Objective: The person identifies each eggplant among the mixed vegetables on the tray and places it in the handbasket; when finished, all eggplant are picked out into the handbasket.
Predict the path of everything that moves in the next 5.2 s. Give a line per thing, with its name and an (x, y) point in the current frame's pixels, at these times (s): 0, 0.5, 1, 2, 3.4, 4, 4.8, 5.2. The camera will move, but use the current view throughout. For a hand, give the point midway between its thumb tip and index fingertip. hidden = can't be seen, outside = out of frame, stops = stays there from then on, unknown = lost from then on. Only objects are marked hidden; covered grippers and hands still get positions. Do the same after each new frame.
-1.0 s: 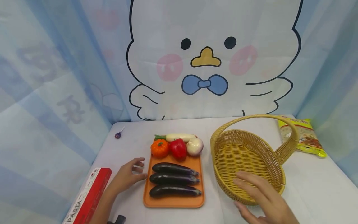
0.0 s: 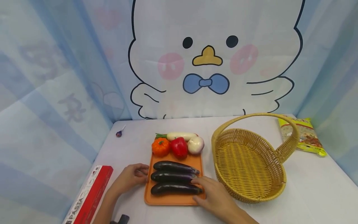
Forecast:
long purple eggplant: (176, 189) (176, 189) (176, 188) (175, 188) (177, 185) (185, 187) (230, 164) (240, 152)
right hand: (193, 189) (195, 188) (193, 188) (193, 187) (192, 182) (206, 178) (248, 150) (256, 140)

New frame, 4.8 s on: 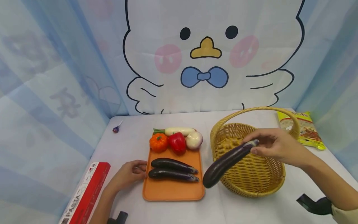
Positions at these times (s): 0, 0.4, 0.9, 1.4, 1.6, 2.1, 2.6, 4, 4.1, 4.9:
long purple eggplant: (229, 160) (239, 148) (240, 146) (236, 148) (234, 148) (232, 150) (230, 149) (227, 151) stops
right hand: (248, 146) (256, 135) (254, 134) (246, 134) (244, 134) (240, 136) (238, 135) (234, 136) stops

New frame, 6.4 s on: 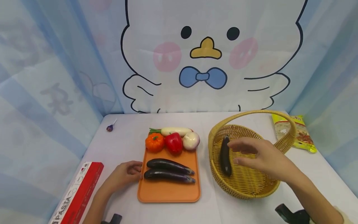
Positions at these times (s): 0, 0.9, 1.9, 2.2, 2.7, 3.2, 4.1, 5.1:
right hand: (229, 152) (186, 181) (186, 179) (186, 180) (186, 180) (185, 179) (185, 176) (190, 174)

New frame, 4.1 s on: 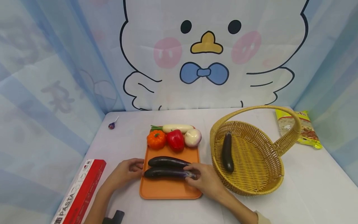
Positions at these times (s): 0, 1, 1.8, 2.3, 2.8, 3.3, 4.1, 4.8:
long purple eggplant: (169, 172) (174, 178) (204, 180) (227, 167) (241, 153) (247, 150) (239, 154) (235, 158)
right hand: (186, 174) (191, 171) (219, 164) (241, 147) (252, 135) (253, 133) (244, 138) (240, 140)

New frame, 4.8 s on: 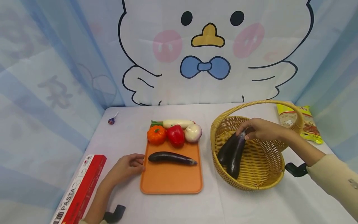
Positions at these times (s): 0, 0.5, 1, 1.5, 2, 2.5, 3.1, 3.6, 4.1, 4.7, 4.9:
right hand: (241, 136) (240, 137) (241, 138) (241, 138) (242, 139) (241, 139) (239, 133) (221, 153) (187, 172) (185, 160) (184, 160)

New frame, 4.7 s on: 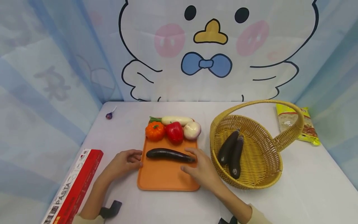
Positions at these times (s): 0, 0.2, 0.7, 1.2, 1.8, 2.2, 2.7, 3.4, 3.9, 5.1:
long purple eggplant: (170, 154) (170, 154) (170, 154) (170, 154) (170, 154) (170, 153) (173, 155) (176, 165) (199, 167) (240, 139)
right hand: (184, 158) (183, 157) (186, 157) (187, 158) (186, 156) (185, 155) (187, 155) (195, 158) (217, 154) (254, 125)

